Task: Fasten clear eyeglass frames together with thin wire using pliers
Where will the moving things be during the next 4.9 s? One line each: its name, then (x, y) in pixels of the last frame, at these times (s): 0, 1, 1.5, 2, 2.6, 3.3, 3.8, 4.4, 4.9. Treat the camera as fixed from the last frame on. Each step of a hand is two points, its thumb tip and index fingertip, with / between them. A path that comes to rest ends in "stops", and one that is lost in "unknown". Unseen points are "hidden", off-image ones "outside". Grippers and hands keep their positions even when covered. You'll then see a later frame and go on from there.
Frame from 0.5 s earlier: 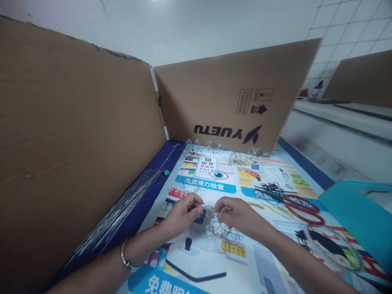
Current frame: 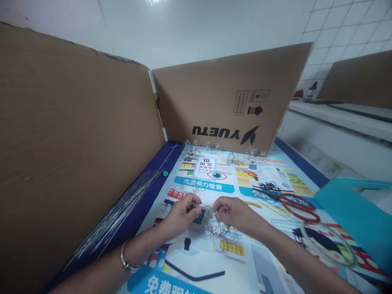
bunch of clear eyeglass frames and thin wire: (213, 225) (214, 226) (216, 231) stops
left hand: (200, 209)/(200, 206) (201, 209)/(200, 206) (202, 213)/(201, 211) (202, 215)/(203, 217) (200, 216)/(203, 216) (200, 217)/(203, 216) (202, 218)/(204, 218) (204, 222)/(204, 220) (206, 220)/(211, 221)
right hand: (218, 218)/(214, 215) (217, 220)/(214, 217) (221, 226)/(217, 223) (221, 226)/(217, 222) (221, 222)/(218, 222) (219, 222)/(217, 225) stops

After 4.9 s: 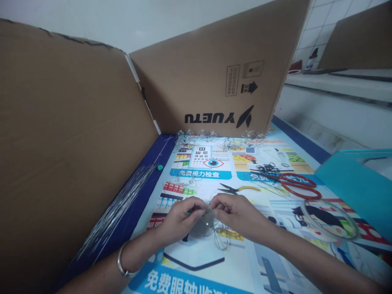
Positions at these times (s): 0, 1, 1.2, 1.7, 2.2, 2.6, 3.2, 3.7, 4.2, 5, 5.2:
left hand: (202, 211)/(207, 212) (206, 214)/(213, 213) (205, 213)/(211, 213) (206, 214)/(211, 211) (202, 216)/(211, 215) (204, 216)/(209, 214) (204, 221)/(212, 221) (205, 218)/(210, 218) (206, 220)/(213, 218) (214, 237)/(220, 213) (216, 233)/(222, 218)
right hand: (217, 214)/(213, 215) (218, 211)/(213, 216) (216, 213)/(211, 218) (215, 236)/(217, 245) (219, 221)/(219, 227) (234, 239)/(229, 239) (218, 224)/(218, 232) (243, 213)/(239, 218) (231, 221)/(224, 223) (228, 226)/(223, 231) (229, 226)/(228, 231)

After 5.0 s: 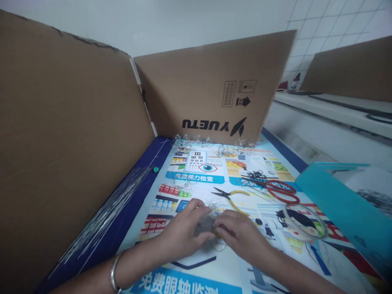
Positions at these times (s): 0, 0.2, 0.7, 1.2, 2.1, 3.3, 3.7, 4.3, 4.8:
left hand: (208, 236)/(214, 214) (210, 233)/(215, 219) (203, 231)/(209, 220) (197, 230)/(202, 222) (197, 233)/(200, 223) (195, 226)/(198, 229) stops
right hand: (220, 227)/(216, 231) (222, 226)/(220, 231) (228, 217)/(223, 217) (217, 221)/(207, 208) (212, 216)/(209, 217) (215, 217)/(212, 220) (218, 224)/(213, 219) (215, 234)/(216, 235) (218, 232)/(217, 235)

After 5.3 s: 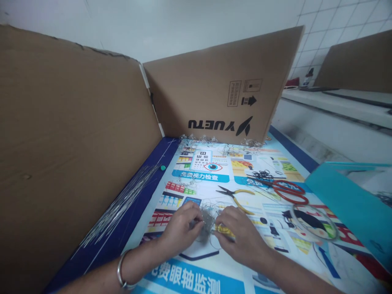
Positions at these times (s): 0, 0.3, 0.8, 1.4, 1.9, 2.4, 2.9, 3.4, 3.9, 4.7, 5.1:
bunch of clear eyeglass frames and thin wire: (209, 222) (210, 220) (208, 220) (209, 221) (208, 222) (208, 223) (206, 223) (212, 222) (225, 224) (234, 227) (236, 232)
left hand: (199, 222)/(201, 226) (199, 222)/(201, 225) (198, 223)/(200, 217) (196, 224)/(206, 216) (199, 220)/(208, 220) (202, 219)/(208, 222) (198, 212)/(204, 215) (211, 207)/(220, 194) (221, 206)/(227, 212) (222, 208)/(227, 214) (225, 212)/(229, 217)
right hand: (219, 230)/(216, 227) (220, 227)/(217, 231) (220, 227)/(218, 230) (223, 228)/(218, 227) (216, 218)/(211, 219) (215, 218)/(217, 225) (215, 214)/(211, 217) (223, 209)/(218, 214) (236, 208)/(232, 212) (244, 241)/(229, 214) (245, 252)/(236, 234)

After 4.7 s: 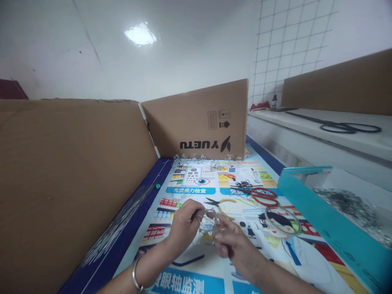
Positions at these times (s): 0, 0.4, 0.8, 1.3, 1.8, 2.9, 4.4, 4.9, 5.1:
bunch of clear eyeglass frames and thin wire: (209, 225) (211, 229) (210, 227) (206, 224) (206, 222) (199, 232) (195, 238) (202, 245) (202, 244)
left hand: (199, 210)/(203, 215) (203, 214)/(206, 218) (200, 211)/(205, 217) (196, 209)/(201, 214) (196, 209)/(199, 213) (195, 213)/(196, 217) (196, 215)/(198, 221) (205, 223)/(210, 229) (207, 223)/(208, 228)
right hand: (216, 235)/(208, 217) (216, 243)/(212, 232) (212, 235)/(216, 233) (203, 240)/(206, 214) (201, 234)/(205, 232) (212, 224)/(208, 214) (218, 230)/(211, 211) (199, 273)/(205, 212) (198, 274)/(204, 213)

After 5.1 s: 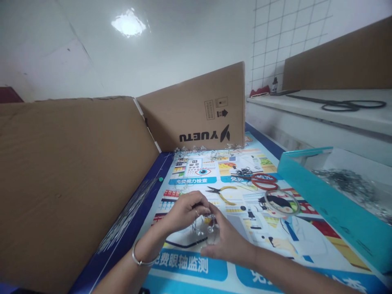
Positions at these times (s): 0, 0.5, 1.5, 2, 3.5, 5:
bunch of clear eyeglass frames and thin wire: (204, 227) (200, 225) (198, 216) (201, 219) (199, 202) (193, 172)
left hand: (208, 208)/(209, 212) (205, 205)/(202, 209) (199, 201)/(201, 203) (207, 203)/(206, 204) (198, 207)/(199, 189) (187, 172)/(190, 167)
right hand: (201, 253)/(206, 200) (203, 234)/(198, 210) (211, 211)/(208, 195) (198, 236)/(200, 198) (196, 211)/(200, 189) (195, 178)/(196, 166)

